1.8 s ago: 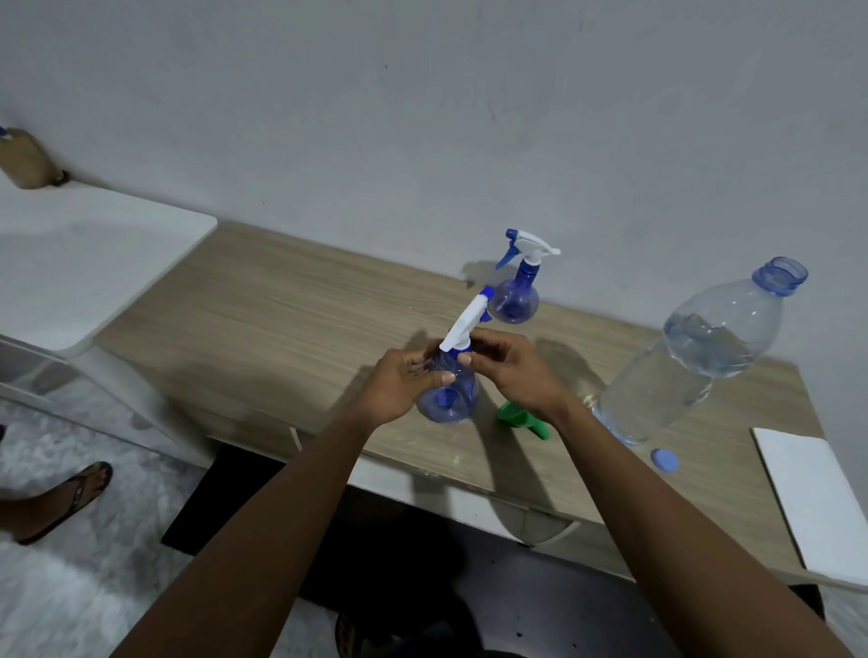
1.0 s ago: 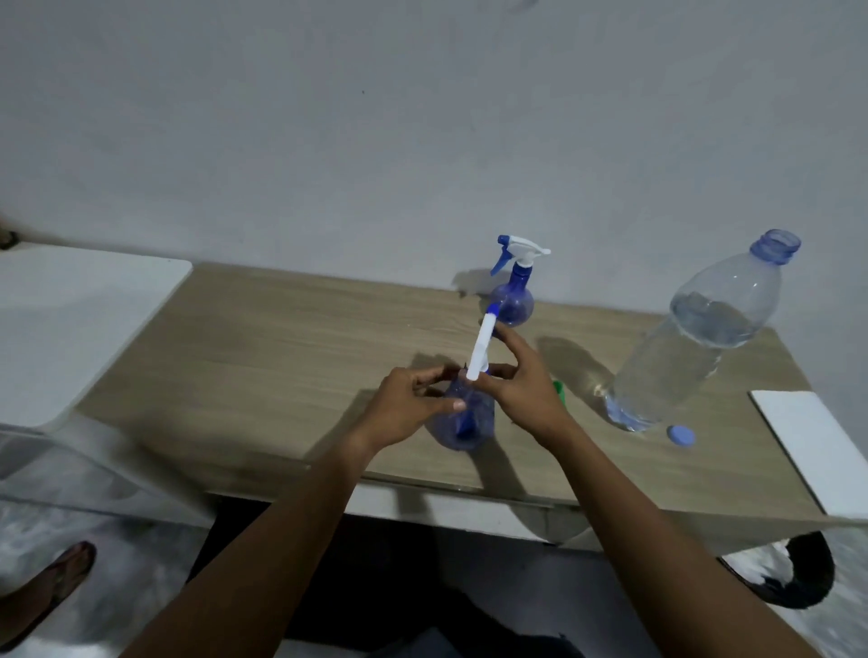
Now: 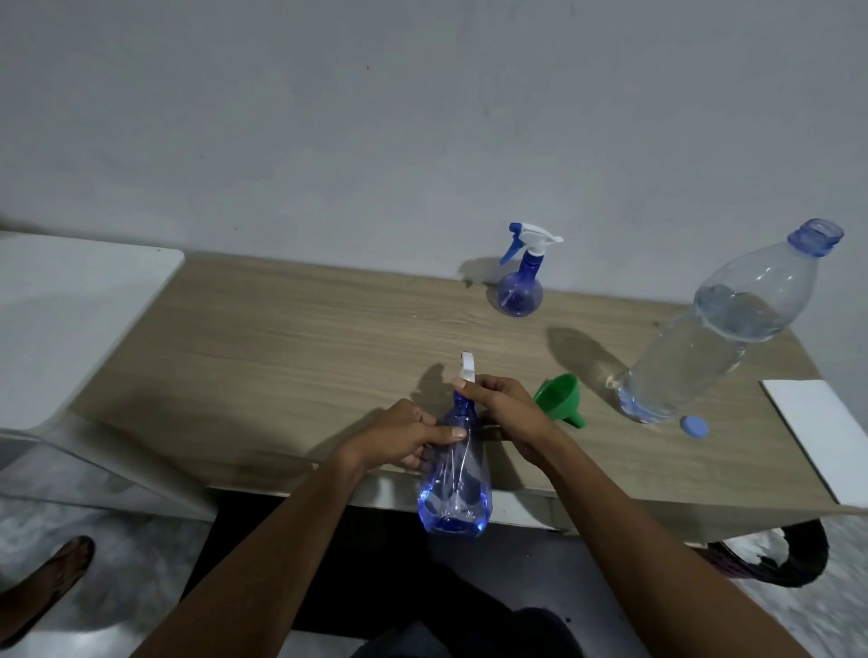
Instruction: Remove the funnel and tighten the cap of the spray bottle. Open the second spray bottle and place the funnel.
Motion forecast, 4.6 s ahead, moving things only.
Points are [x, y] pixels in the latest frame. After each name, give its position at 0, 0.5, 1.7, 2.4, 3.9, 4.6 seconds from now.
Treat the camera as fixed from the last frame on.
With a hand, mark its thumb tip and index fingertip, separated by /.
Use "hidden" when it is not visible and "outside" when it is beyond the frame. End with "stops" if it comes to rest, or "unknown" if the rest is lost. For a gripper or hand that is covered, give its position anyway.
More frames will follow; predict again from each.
tall blue spray bottle: [457, 472] [456, 468] [470, 262] stops
small round blue spray bottle: [519, 290] [519, 290] [522, 287] [503, 351] [485, 410] [483, 409]
white and blue trigger spray head: [533, 237] [533, 237] [533, 240] [516, 290] [495, 352] [496, 350]
left hand: [463, 435]/[456, 446] [464, 432]/[457, 438] [492, 258]/[472, 238] [493, 351]/[491, 334] [480, 412]/[479, 382] [476, 410]/[475, 378]
right hand: [449, 380]/[450, 392] [451, 378]/[451, 382] [525, 267]/[531, 253] [500, 328]/[516, 312] [486, 383]/[489, 368] [489, 383]/[487, 366]

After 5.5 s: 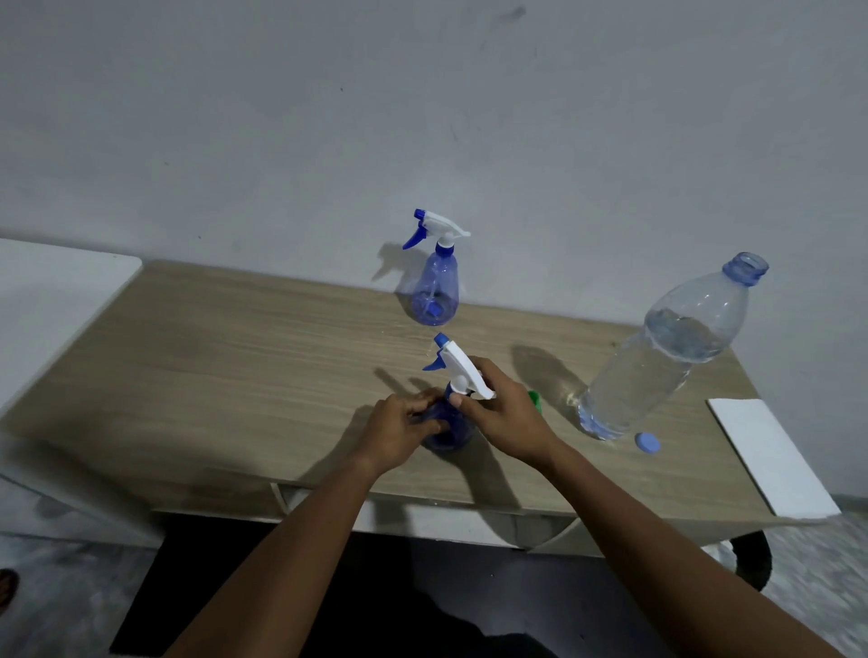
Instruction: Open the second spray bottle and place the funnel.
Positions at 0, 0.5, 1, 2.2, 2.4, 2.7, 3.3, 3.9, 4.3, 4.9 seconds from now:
white and blue trigger spray head: [461, 366] [459, 365] [456, 366] [454, 366] [458, 367] [457, 366] [489, 283] [480, 345] [472, 359] [474, 363]
green plastic funnel: [534, 400] [534, 400] [534, 400] [534, 400] [534, 400] [534, 400] [534, 400] [534, 400] [534, 400] [523, 415]
right hand: [452, 398]/[454, 367] [452, 393]/[465, 391] [445, 390]/[474, 390] [447, 394]/[472, 390] [455, 397]/[450, 374] [445, 398]/[462, 387] [478, 327]/[482, 318] [488, 367]/[487, 349] [481, 375]/[488, 356] [503, 435]/[530, 388]

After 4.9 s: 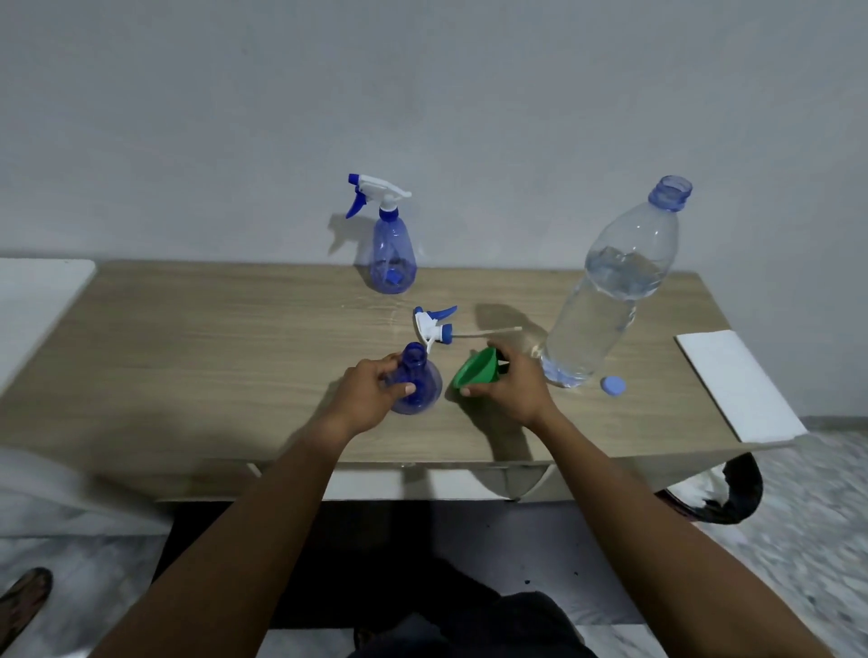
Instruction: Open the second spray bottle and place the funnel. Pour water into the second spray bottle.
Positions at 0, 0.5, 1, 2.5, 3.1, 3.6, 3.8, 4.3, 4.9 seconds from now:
small round blue spray bottle: [414, 381] [451, 391] [470, 385] [476, 375] stops
green plastic funnel: [477, 372] [470, 319] [491, 327] stops
large clear water bottle: [613, 286] [613, 286] [613, 286] [620, 345] [616, 405] [622, 405] [632, 406] [650, 404] [651, 408]
left hand: [411, 389]/[412, 364] [449, 394]/[444, 397] [469, 385]/[464, 365] [477, 377]/[467, 361] stops
right hand: [460, 393]/[489, 345] [464, 351]/[482, 304] [498, 373]/[533, 302] [590, 338]/[633, 276] [579, 402]/[580, 336] [586, 392]/[574, 338] [589, 389]/[571, 338] [595, 386]/[572, 341] [596, 391]/[571, 351]

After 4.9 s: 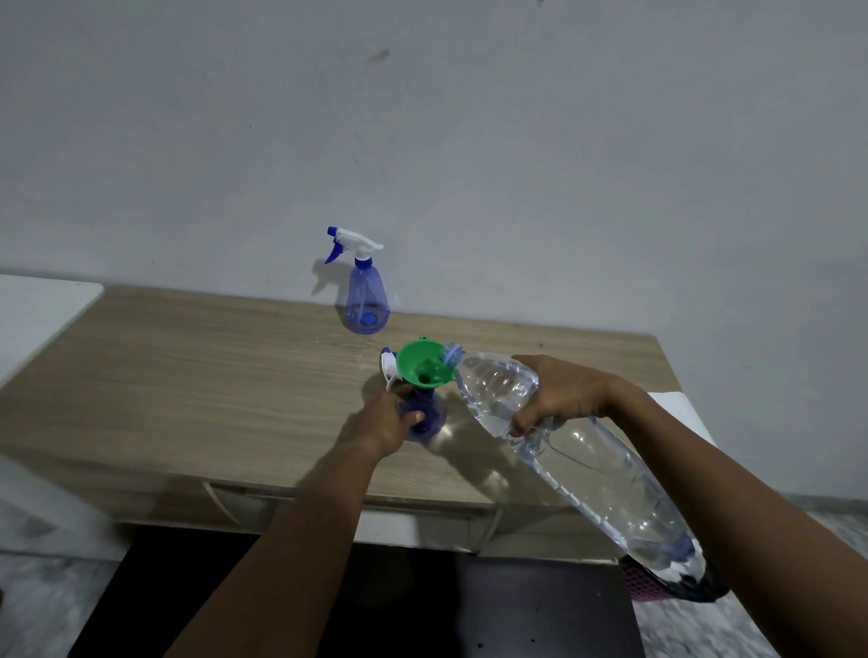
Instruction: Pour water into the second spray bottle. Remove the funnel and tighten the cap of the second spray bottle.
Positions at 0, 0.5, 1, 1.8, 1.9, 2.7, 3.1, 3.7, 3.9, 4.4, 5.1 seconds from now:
small round blue spray bottle: [423, 414] [424, 414] [423, 414] [423, 415] [423, 415] [423, 415] [424, 413] [425, 421] [422, 431] [414, 432] [390, 422]
green plastic funnel: [425, 364] [425, 364] [425, 364] [425, 364] [425, 364] [425, 364] [425, 364] [425, 364] [425, 364] [450, 347] [450, 414]
large clear water bottle: [566, 452] [566, 452] [567, 453] [568, 453] [567, 453] [546, 345] [545, 330] stops
left hand: [421, 415]/[416, 397] [421, 416]/[416, 398] [420, 414]/[412, 398] [419, 414]/[413, 397] [419, 415]/[415, 399] [422, 416]/[419, 401] [422, 415]/[416, 412] [426, 421]/[422, 412] [424, 427]/[419, 421] [412, 434]/[412, 413] [389, 424]/[383, 401]
right hand: [513, 432]/[499, 394] [506, 429]/[493, 396] [508, 430]/[497, 402] [508, 431]/[504, 405] [507, 430]/[504, 405] [522, 340]/[567, 299] [517, 324]/[573, 293] [503, 380]/[540, 373] [435, 425]/[453, 375] [442, 387]/[456, 346] [446, 436]/[465, 394]

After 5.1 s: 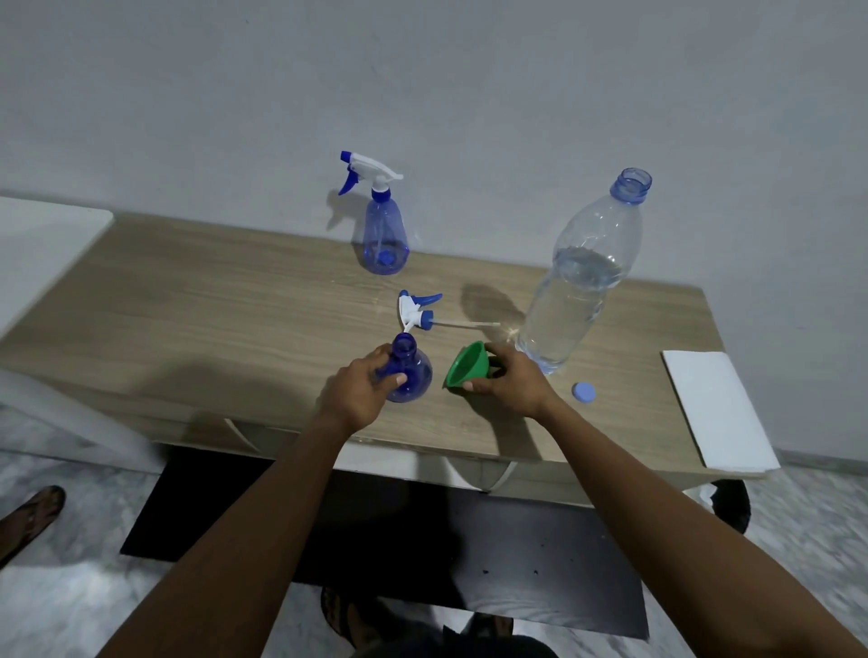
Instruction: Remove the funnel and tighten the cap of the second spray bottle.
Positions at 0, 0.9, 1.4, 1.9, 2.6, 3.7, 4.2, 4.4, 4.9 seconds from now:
white and blue trigger spray head: [412, 311] [411, 307] [408, 204] [406, 212] [397, 300] [393, 309] stops
green plastic funnel: [469, 366] [446, 362] stops
left hand: [405, 374]/[399, 349] [392, 368]/[388, 341] [389, 365]/[388, 339] [392, 367]/[387, 339] [392, 364]/[388, 342] [390, 363]/[386, 335] [389, 365]/[388, 342] [389, 365]/[391, 339] [391, 364]/[388, 351]
right hand: [464, 389]/[486, 345] [412, 330]/[418, 319] [409, 252]/[411, 234] [408, 260]/[399, 236] [401, 330]/[391, 316] [399, 336]/[385, 328] [388, 336]/[402, 333] [383, 341]/[405, 328] [397, 338]/[385, 331]

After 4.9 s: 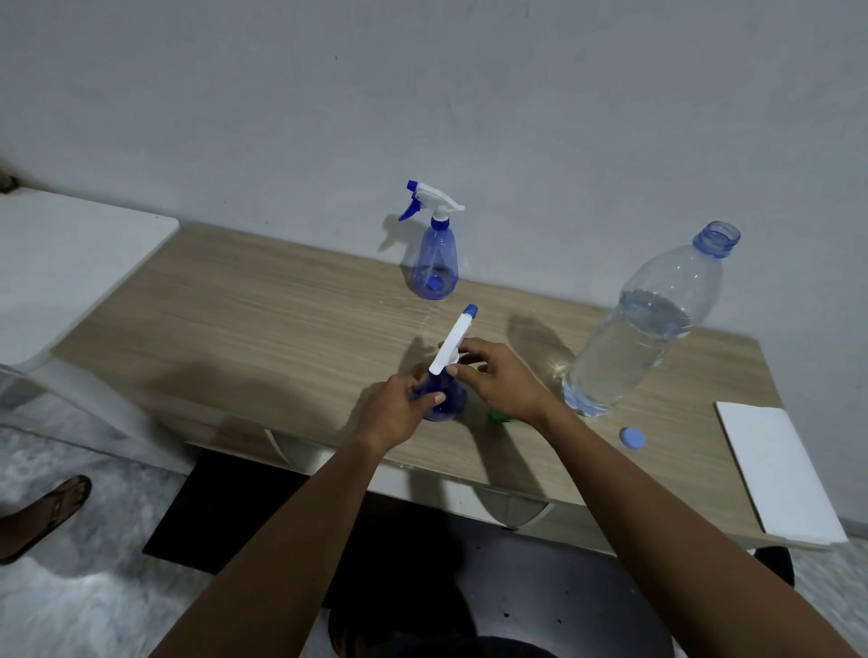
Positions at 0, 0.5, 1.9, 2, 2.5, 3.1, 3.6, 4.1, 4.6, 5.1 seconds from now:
right hand: [451, 368]/[440, 359] [437, 363]/[448, 358] [456, 375]/[453, 351] [455, 370]/[445, 350] [434, 374]/[451, 358] [455, 375]/[449, 348] [434, 380]/[453, 356] [445, 374]/[446, 356] [455, 375]/[452, 354] [443, 373]/[440, 355]

